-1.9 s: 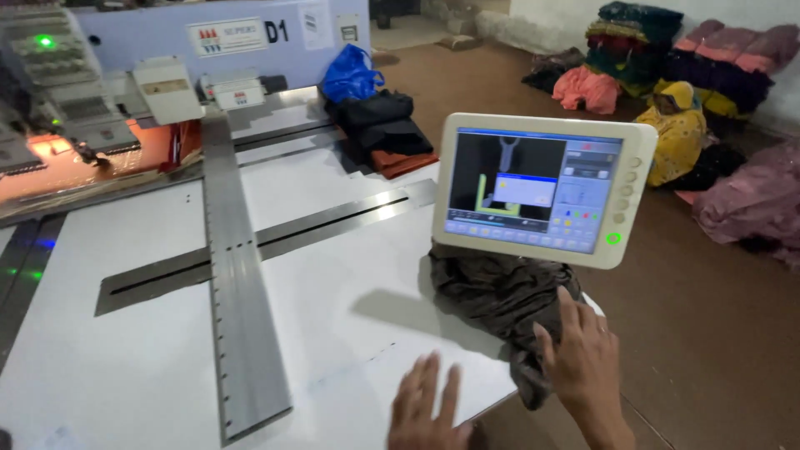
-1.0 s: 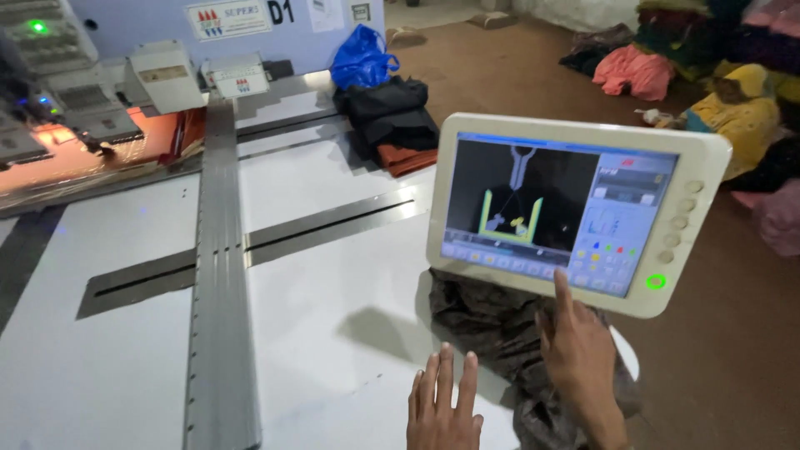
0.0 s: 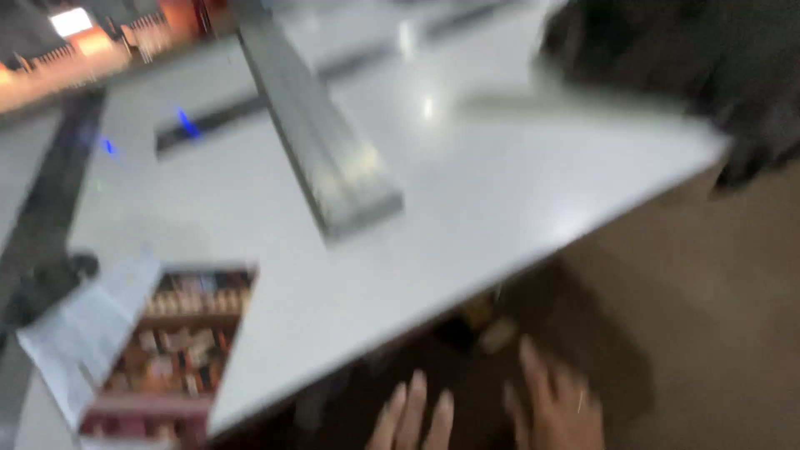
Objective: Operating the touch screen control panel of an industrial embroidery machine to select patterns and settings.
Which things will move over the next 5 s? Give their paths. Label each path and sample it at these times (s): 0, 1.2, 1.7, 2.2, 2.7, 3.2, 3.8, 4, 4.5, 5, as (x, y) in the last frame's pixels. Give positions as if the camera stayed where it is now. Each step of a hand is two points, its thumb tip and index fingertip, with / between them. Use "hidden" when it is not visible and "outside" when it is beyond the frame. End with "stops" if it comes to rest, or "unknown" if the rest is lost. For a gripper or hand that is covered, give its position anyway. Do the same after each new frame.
long silver start/stop bar: hidden (371, 337) (349, 343) (313, 383) (313, 383) (327, 368) (335, 354) (337, 351) (347, 360) (361, 359)
right hand: (507, 393)/(525, 342) (399, 343)/(398, 334) (373, 346)/(359, 331) (362, 380)/(332, 368) (408, 384)/(372, 357) (361, 357)/(344, 346) (357, 352)/(351, 337) (362, 346)/(351, 337) (389, 358)/(364, 346) (395, 418)/(395, 414)

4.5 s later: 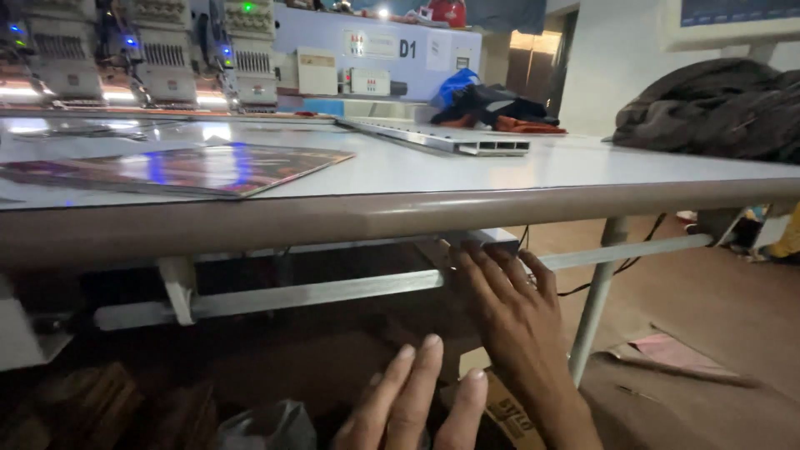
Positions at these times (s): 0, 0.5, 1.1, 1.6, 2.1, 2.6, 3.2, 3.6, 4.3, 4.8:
long silver start/stop bar: (428, 280) (451, 276) (451, 276) hidden hidden hidden hidden hidden hidden hidden
left hand: (464, 395)/(476, 379) (475, 413)/(484, 321) (506, 329)/(506, 294) unknown
right hand: (482, 299)/(458, 259) (539, 279)/(547, 258) (555, 321)/(565, 273) unknown

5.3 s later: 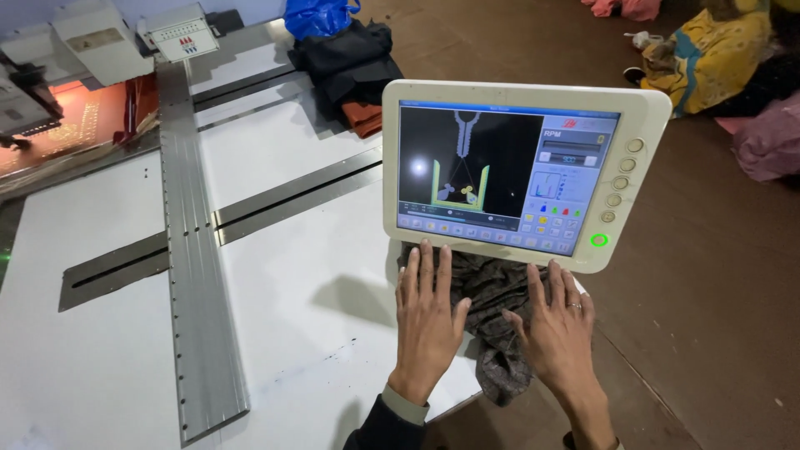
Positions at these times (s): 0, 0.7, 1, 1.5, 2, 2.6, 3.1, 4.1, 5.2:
left hand: (469, 299)/(445, 246) (445, 309)/(411, 258) (434, 321)/(398, 270) (361, 366)/(306, 310) outside outside unknown
right hand: (507, 313)/(532, 265) (487, 322)/(506, 268) (469, 335)/(484, 278) (390, 371)/(404, 299) outside outside outside unknown

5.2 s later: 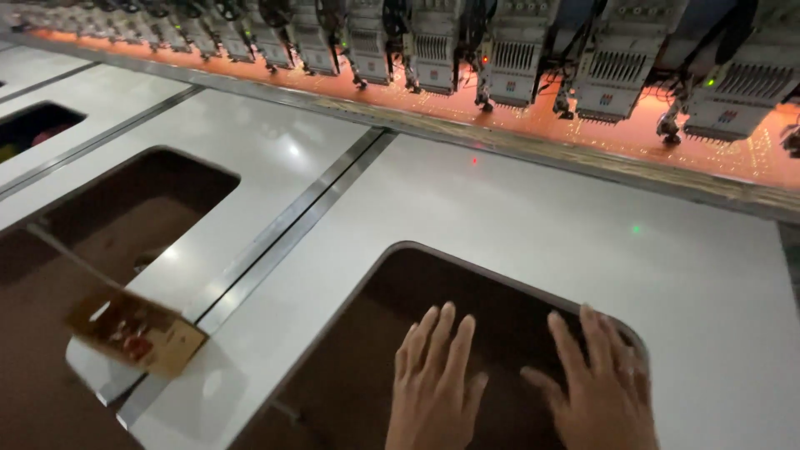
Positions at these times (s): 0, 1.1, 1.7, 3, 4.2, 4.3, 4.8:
left hand: (482, 371)/(470, 320) (472, 155)/(472, 147) (488, 118)/(489, 114) (494, 108)/(496, 105) (503, 105)/(506, 106) (502, 101)/(504, 104) (499, 121)/(498, 117)
right hand: (526, 370)/(555, 314) (497, 155)/(512, 141) (500, 123)/(508, 115) (501, 131)/(508, 125) (505, 128)/(512, 124) stops

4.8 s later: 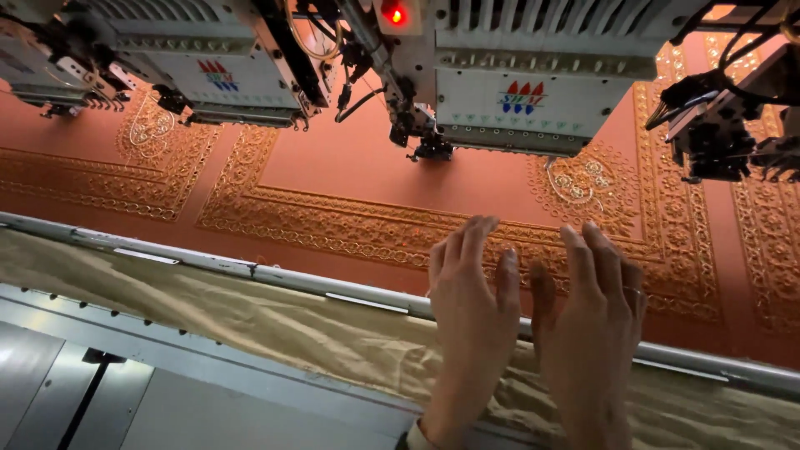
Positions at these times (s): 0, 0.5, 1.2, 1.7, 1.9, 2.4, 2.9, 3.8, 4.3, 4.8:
left hand: (506, 249)/(493, 218) (492, 339)/(473, 286) outside unknown
right hand: (538, 268)/(566, 230) (534, 325)/(558, 287) outside unknown

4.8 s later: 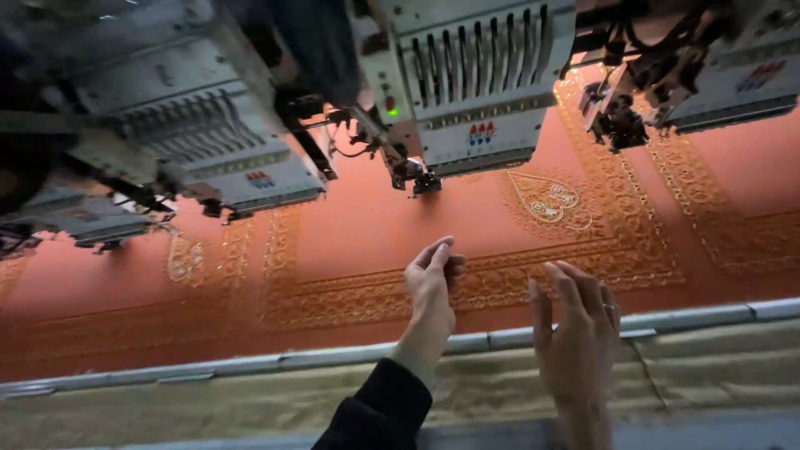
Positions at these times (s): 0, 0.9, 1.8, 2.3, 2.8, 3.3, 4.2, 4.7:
left hand: (446, 248)/(454, 240) (461, 179)/(469, 177) (449, 306)/(455, 299) (322, 354)/(330, 344) (320, 345)/(331, 337) (326, 355)/(322, 335) (334, 361)/(321, 332) (313, 356)/(311, 336)
right hand: (539, 289)/(550, 267) (500, 281)/(519, 262) (489, 292)/(498, 270) (386, 325)/(390, 302) (364, 329)/(370, 306) (373, 334)/(378, 316) stops

